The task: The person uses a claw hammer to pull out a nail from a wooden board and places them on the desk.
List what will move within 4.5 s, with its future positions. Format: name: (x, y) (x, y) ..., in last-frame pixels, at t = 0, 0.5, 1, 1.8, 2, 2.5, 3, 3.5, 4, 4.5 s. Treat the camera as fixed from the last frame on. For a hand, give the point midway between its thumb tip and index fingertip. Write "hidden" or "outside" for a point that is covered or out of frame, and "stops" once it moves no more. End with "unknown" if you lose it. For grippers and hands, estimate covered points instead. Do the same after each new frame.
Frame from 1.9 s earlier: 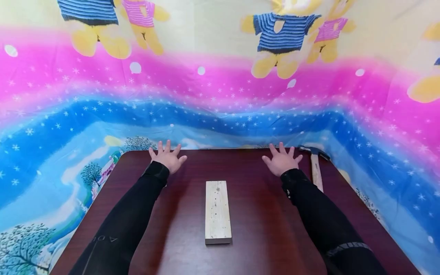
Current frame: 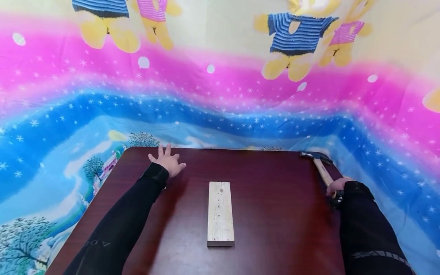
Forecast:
claw hammer with wooden handle: (324, 173) (326, 174) (312, 158) (290, 133) (276, 133) (246, 152) (240, 160) (243, 158) (242, 148) (263, 153)
left hand: (181, 159) (180, 161) (181, 160) (190, 144) (193, 137) (195, 129) (207, 140) (207, 151) (203, 145) (219, 160)

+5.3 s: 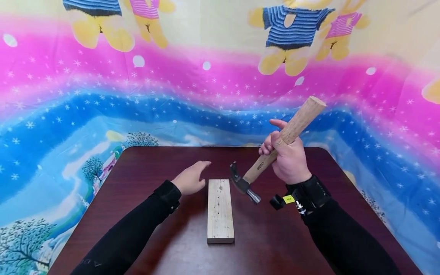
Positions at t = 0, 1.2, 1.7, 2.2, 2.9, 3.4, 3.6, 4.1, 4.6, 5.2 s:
claw hammer with wooden handle: (274, 154) (263, 162) (245, 169) (230, 168) (221, 165) (219, 161) (219, 163) (231, 165) stops
pale wooden board: (220, 211) (235, 208) stops
left hand: (209, 171) (211, 203) (216, 199) (215, 201) (215, 201) (215, 201) (216, 200) (216, 201) (216, 201) (219, 199)
right hand: (273, 124) (250, 141) (225, 153) (209, 162) (201, 161) (200, 155) (200, 154) (213, 154) stops

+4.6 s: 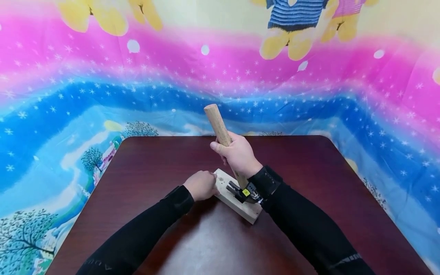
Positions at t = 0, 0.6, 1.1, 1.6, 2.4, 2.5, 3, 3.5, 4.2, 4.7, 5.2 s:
claw hammer with wooden handle: (231, 155) (231, 156) (235, 156) (239, 158) (252, 160) (253, 161) (268, 163) (281, 171) (296, 175) (308, 164) (307, 163)
pale wooden board: (236, 197) (238, 199) (238, 198) (238, 198) (237, 197) (238, 197) (237, 197) (240, 199) (237, 199) (233, 184) (234, 189)
thin metal nail: hidden hidden hidden hidden hidden hidden (235, 192) (239, 192) (238, 192) (243, 186) (242, 186)
left hand: (217, 192) (220, 189) (219, 190) (219, 189) (220, 189) (220, 189) (221, 188) (221, 189) (221, 187) (217, 174) (233, 160)
right hand: (214, 145) (214, 147) (218, 147) (224, 148) (239, 150) (241, 150) (258, 156) (272, 164) (298, 162) (309, 154) (306, 153)

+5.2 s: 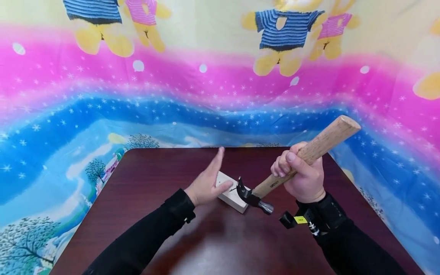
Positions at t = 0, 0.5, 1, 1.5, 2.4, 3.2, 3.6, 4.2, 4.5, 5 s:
claw hammer with wooden handle: (292, 167) (288, 167) (282, 169) (281, 171) (288, 170) (286, 173) (286, 172) (285, 171) (286, 169) (287, 167)
thin metal nail: (233, 189) (233, 190) (230, 194) (230, 182) (151, 215) (128, 246) (127, 250) (127, 251) (127, 250) (130, 245)
left hand: (228, 167) (238, 193) (235, 197) (233, 184) (153, 213) (126, 247) (127, 247) (127, 246) (129, 245) (161, 169)
right hand: (291, 158) (286, 160) (281, 162) (270, 167) (279, 164) (277, 166) (276, 166) (276, 165) stops

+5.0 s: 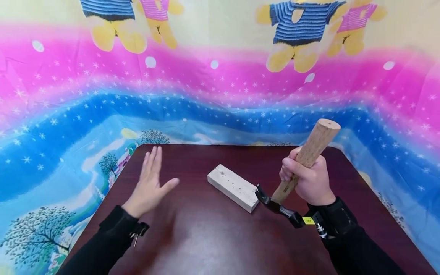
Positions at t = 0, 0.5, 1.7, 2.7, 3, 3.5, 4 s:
claw hammer with wooden handle: (299, 168) (288, 165) (273, 171) (227, 175) (212, 180) (194, 192) (192, 204)
left hand: (170, 165) (252, 170) (266, 195) (229, 196) (216, 200) (199, 207) (195, 216)
right hand: (288, 163) (275, 161) (264, 165) (307, 122) (317, 117) (320, 121) (325, 123)

